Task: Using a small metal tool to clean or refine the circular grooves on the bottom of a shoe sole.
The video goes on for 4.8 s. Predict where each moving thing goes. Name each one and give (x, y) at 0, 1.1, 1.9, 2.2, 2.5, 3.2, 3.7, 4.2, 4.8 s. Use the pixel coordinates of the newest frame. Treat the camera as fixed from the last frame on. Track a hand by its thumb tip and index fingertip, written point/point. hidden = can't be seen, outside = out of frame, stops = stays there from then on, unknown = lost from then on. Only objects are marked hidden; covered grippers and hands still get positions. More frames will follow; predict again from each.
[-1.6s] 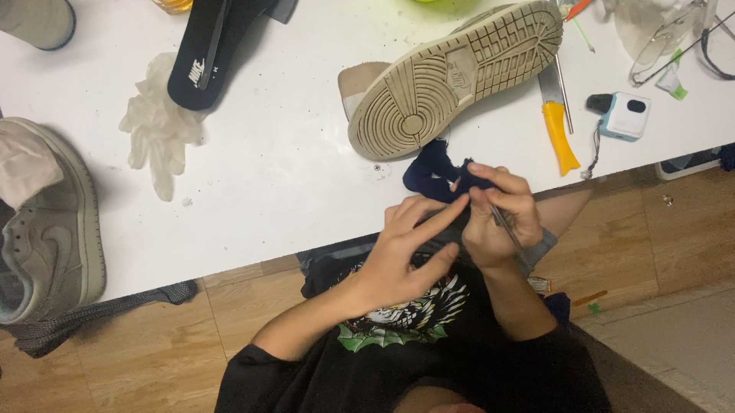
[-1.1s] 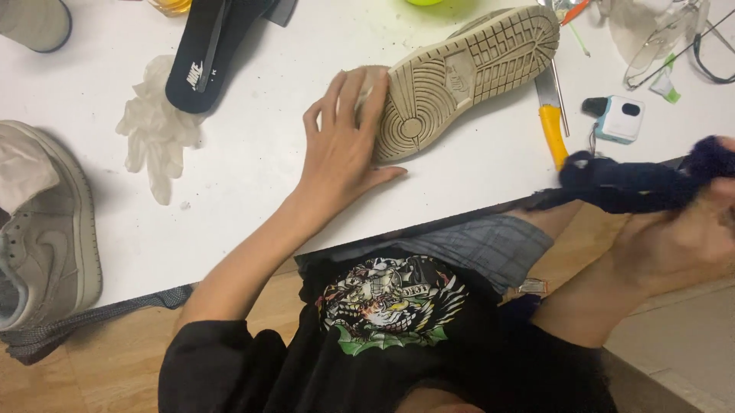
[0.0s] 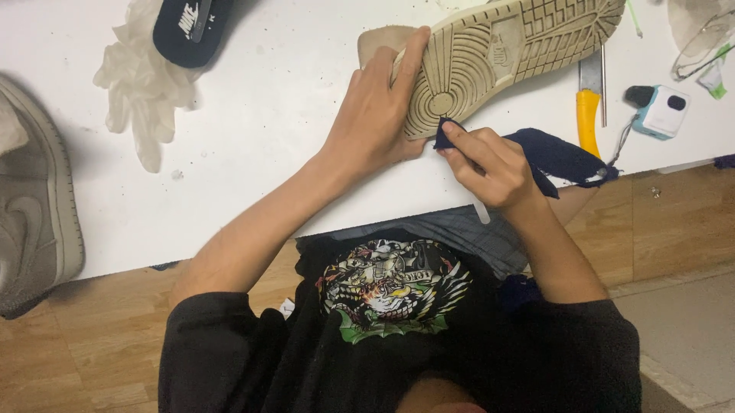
small slim metal tool: (478, 204) (472, 209) (481, 204) (467, 204) (463, 200) (481, 204) (477, 201) (468, 201) (486, 203)
right hand: (444, 146)/(457, 153) (437, 149)/(463, 168) (440, 147)/(452, 152) (433, 143)/(449, 151) (429, 140)/(456, 157) (439, 144)/(458, 159) (438, 146)/(453, 150) (433, 137)/(456, 159) (442, 154)/(456, 159)

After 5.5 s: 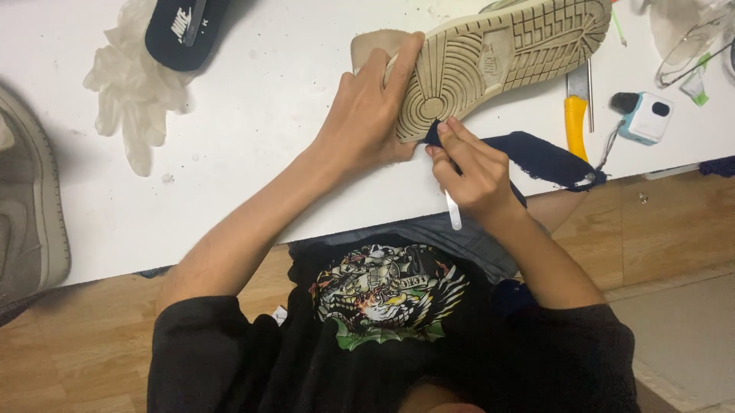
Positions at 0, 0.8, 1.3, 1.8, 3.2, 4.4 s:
navy blue cloth strip: (524, 150) (527, 151) (527, 152) (540, 157) (532, 153) (526, 152)
small slim metal tool: (450, 203) (467, 208) (456, 203) (464, 207) (458, 206) (464, 192)
right hand: (427, 140)/(447, 160) (436, 159)/(448, 162) (431, 145)/(449, 160) (435, 135)/(455, 162) (434, 156)/(448, 164) (441, 145)/(458, 164)

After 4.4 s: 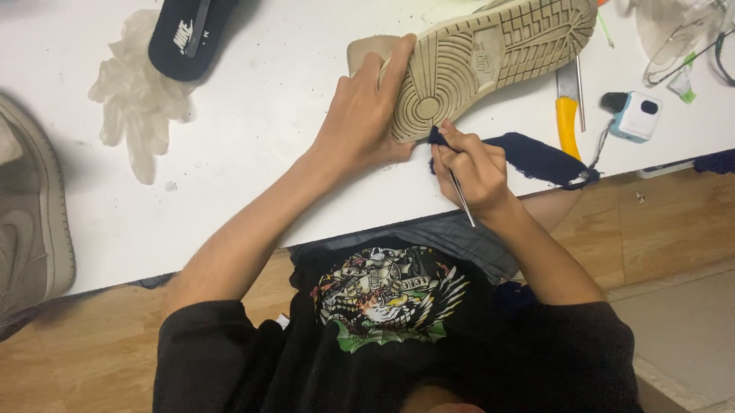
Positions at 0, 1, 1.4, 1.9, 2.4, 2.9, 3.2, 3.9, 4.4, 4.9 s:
small slim metal tool: (458, 192) (460, 203) (467, 204) (459, 203) (463, 201) (457, 206) (452, 205) (467, 202) (461, 200) (458, 193)
right hand: (434, 146)/(451, 164) (432, 152)/(445, 168) (430, 159)/(451, 172) (427, 151)/(440, 156) (431, 151)/(441, 158) (426, 151)/(445, 163) (427, 148)/(445, 161) (434, 155)/(443, 157) (434, 149)/(444, 157) (434, 140)/(441, 140)

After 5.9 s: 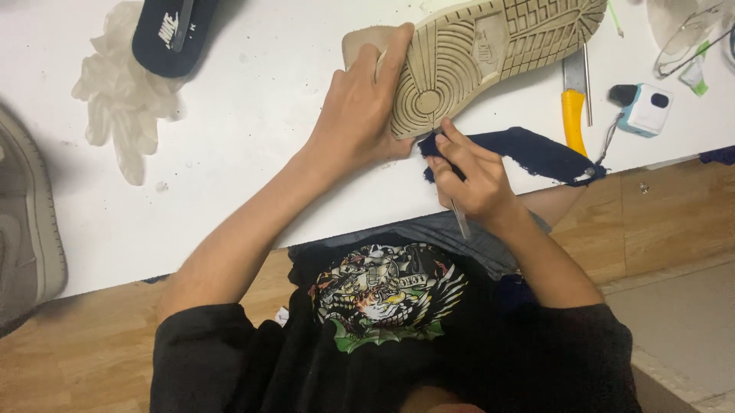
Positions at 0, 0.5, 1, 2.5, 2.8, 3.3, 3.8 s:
small slim metal tool: (457, 211) (446, 201) (442, 197) (463, 204) (462, 203) (465, 187) (451, 191)
right hand: (429, 159)/(449, 171) (428, 135)/(443, 157) (425, 131)/(441, 152) (433, 149)/(453, 164) (427, 148)/(452, 163) (432, 122)/(452, 133) (431, 126)/(448, 146)

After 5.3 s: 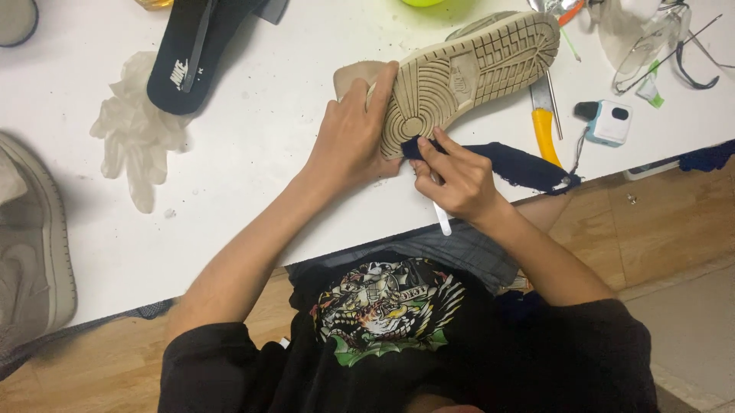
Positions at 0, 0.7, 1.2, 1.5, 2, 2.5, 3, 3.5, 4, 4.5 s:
navy blue cloth strip: (502, 159) (500, 160) (498, 158) (511, 165) (521, 167) (521, 169) (518, 164) (517, 164) (488, 157) (490, 167)
small slim metal tool: (439, 211) (429, 212) (436, 211) (460, 201) (476, 182) (467, 190) (465, 191) (474, 190) (537, 142) (527, 134)
right hand: (411, 159)/(433, 176) (403, 158)/(420, 174) (411, 158)/(428, 176) (420, 150)/(433, 154) (432, 145)/(433, 143) (420, 140)/(432, 142) (424, 142)/(440, 152) (426, 155)/(440, 162) (508, 124)/(516, 133) (499, 130)/(509, 127)

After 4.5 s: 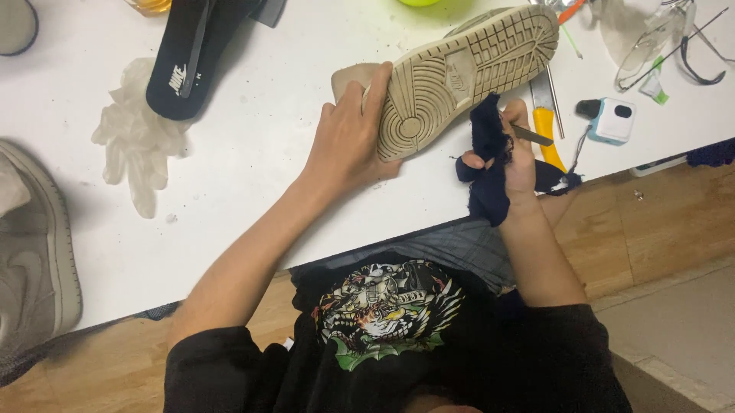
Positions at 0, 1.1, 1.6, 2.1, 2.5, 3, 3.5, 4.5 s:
navy blue cloth strip: (489, 166) (493, 176) (477, 184) (426, 171) (490, 158) (483, 154) (486, 156) (498, 159)
small slim metal tool: (526, 133) (522, 220) (549, 184) (453, 194) (445, 181) (431, 205) (433, 203) (455, 213)
left hand: (401, 162)/(387, 66) (403, 164)/(387, 64) (403, 164)/(388, 67) (402, 156)/(386, 65) (405, 153)/(384, 65) (398, 151)/(391, 76) (404, 143)/(396, 79) (395, 150)/(404, 83)
right hand: (498, 130)/(508, 126) (497, 180)/(499, 194) (493, 172)/(509, 175) (416, 140)/(429, 149) (414, 132)/(419, 142) (410, 148)/(420, 157) (409, 145)/(416, 154) (422, 166)/(430, 172)

